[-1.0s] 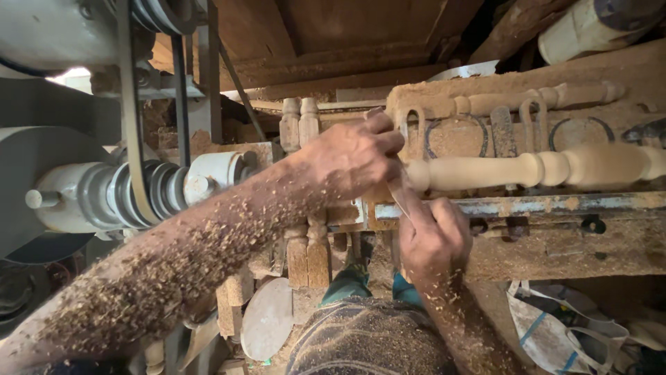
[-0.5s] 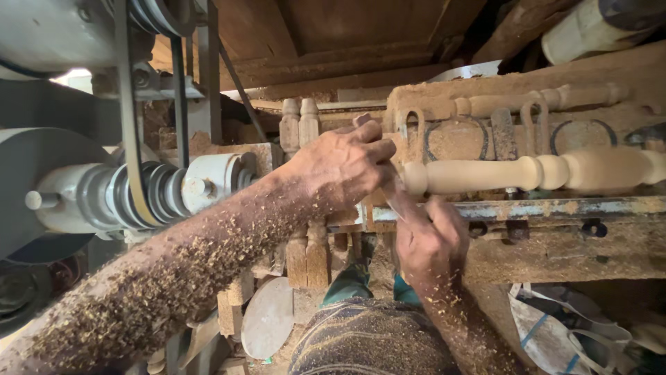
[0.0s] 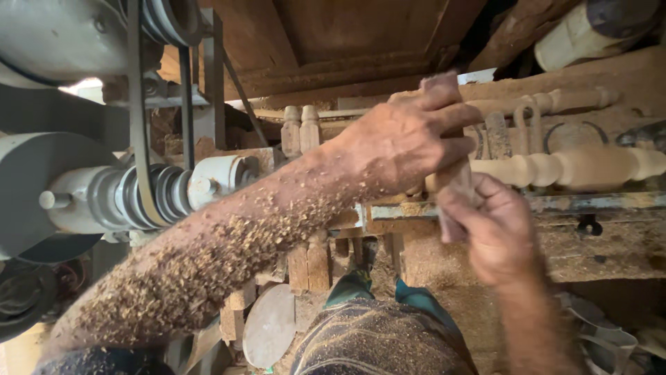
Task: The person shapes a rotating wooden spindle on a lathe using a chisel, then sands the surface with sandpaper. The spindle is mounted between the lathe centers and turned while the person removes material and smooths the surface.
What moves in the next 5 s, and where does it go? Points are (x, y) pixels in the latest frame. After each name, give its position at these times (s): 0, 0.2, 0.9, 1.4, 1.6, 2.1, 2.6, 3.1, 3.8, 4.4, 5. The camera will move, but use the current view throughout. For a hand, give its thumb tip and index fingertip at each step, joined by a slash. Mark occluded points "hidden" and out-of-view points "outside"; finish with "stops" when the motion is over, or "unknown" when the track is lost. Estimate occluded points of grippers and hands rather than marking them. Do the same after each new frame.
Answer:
folded sandpaper strip: (452, 161) (426, 182) (419, 180) (423, 176) (418, 179) (422, 179) (393, 186) (391, 184) (394, 183) (421, 184) (423, 169)
left hand: (438, 150)/(463, 141) (417, 167)/(452, 147) (416, 179)/(425, 146) (421, 162)/(429, 135) (416, 165)/(422, 136) (420, 161)/(424, 137) (380, 185)/(389, 179) (373, 185)/(384, 179) (382, 179)/(385, 173) (414, 173)/(410, 157) (415, 169)/(419, 146)
right hand: (459, 184)/(447, 182) (420, 194)/(425, 193) (409, 189)/(435, 174) (414, 178)/(443, 164) (419, 183)/(439, 175) (415, 185)/(439, 175) (403, 204)/(402, 186) (406, 207)/(399, 181) (399, 205)/(399, 181) (425, 188)/(444, 178) (417, 187)/(423, 181)

